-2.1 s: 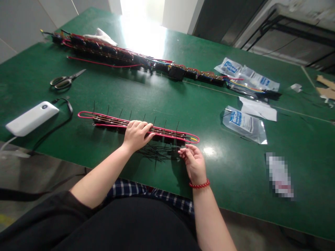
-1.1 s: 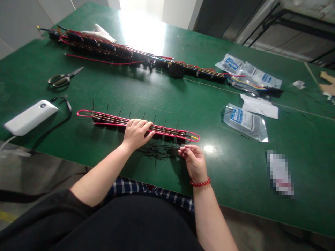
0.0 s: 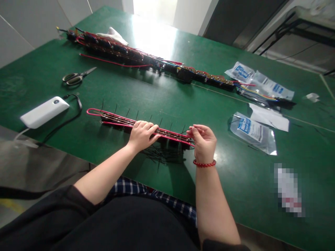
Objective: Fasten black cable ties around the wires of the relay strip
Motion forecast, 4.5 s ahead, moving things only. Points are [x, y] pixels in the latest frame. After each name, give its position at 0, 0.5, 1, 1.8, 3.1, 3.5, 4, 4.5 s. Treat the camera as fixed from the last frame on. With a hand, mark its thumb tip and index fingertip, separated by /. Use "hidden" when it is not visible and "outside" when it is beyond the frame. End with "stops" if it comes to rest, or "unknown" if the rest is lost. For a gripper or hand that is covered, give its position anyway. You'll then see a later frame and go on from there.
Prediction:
black cable tie: [189, 131] [180, 127] [178, 130] [172, 134] [171, 138] stops
left hand: [159, 135]/[159, 128] [160, 135]/[159, 128] [159, 135]/[158, 127] [159, 135]/[158, 127] [169, 144]/[168, 145] stops
right hand: [192, 127]/[194, 126] [181, 126]/[181, 125] [179, 130]/[176, 129] [174, 134]/[171, 134] stops

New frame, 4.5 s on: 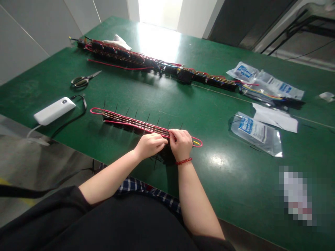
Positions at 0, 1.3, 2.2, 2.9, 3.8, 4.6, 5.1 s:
left hand: [164, 142]/[167, 144] [172, 136]/[166, 138] [171, 135]/[167, 138] [172, 134]/[167, 137] [172, 134]/[167, 137] [173, 134]/[167, 137] [172, 134]/[168, 134]

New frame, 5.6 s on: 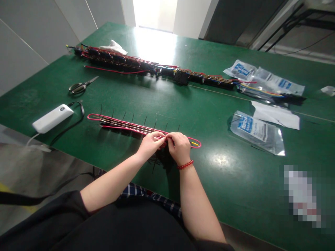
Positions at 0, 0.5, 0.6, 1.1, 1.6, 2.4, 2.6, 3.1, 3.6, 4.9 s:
black cable tie: [166, 137] [166, 138] [166, 138] [166, 139] [164, 142] stops
left hand: [167, 138]/[166, 139] [163, 141]/[163, 141] [163, 141]/[163, 142] [163, 141]/[161, 144] [160, 141]/[159, 145] [159, 140]/[160, 140] [161, 140]/[164, 139] [163, 139]/[165, 138] stops
right hand: [168, 137]/[166, 138] [170, 137]/[167, 138] [170, 137]/[167, 138] [171, 137]/[168, 136] [168, 138]/[165, 147] [163, 143]/[163, 146] [162, 145]/[162, 145] [164, 145]/[162, 147] [162, 144]/[161, 146] [162, 148]/[162, 152]

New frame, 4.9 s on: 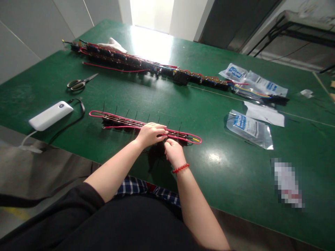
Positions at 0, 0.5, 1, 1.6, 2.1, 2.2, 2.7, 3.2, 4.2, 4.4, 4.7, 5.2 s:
left hand: [166, 134]/[167, 134] [167, 134]/[166, 135] [166, 134]/[166, 134] [166, 133]/[166, 133] [166, 133]/[166, 133] [166, 133]/[166, 133] [166, 133]/[166, 133] [167, 133]/[166, 133] [166, 134]/[167, 133] [166, 133]/[167, 132] [166, 134]/[168, 129] [153, 130]/[156, 125]
right hand: [166, 144]/[165, 148] [166, 144]/[164, 148] [168, 144]/[168, 149] [165, 145]/[164, 151] [166, 142]/[165, 147] [166, 142]/[165, 146] [166, 142]/[166, 149] [178, 133]/[181, 128] [177, 134]/[179, 131] [177, 134]/[179, 130] [175, 136]/[179, 131] [174, 136]/[179, 131]

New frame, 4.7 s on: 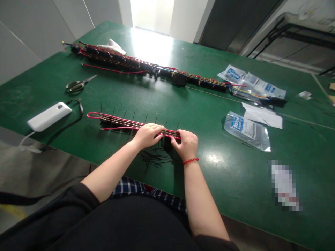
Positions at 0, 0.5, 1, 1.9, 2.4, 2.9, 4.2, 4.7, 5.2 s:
left hand: [162, 135]/[166, 131] [150, 131]/[153, 127] [151, 132]/[153, 128] [149, 133]/[152, 128] [143, 131]/[151, 129] [143, 130]/[149, 131] [147, 131]/[149, 130] [147, 131]/[148, 127] [150, 131]/[151, 123]
right hand: [172, 137]/[176, 132] [171, 137]/[176, 132] [171, 138]/[176, 133] [172, 137]/[176, 133] [180, 136]/[183, 134] stops

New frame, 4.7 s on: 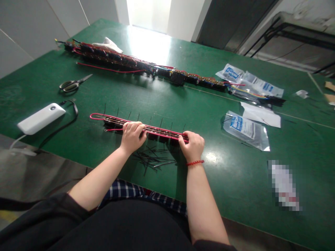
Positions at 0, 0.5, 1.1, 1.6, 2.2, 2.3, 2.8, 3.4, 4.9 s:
right hand: [180, 135]/[182, 135] [180, 135]/[182, 135] [181, 136]/[183, 134] [173, 139]/[180, 131] [192, 147]/[189, 137] [190, 145]/[188, 137] [173, 138]/[180, 129] [168, 138]/[177, 130] [170, 139]/[176, 133]

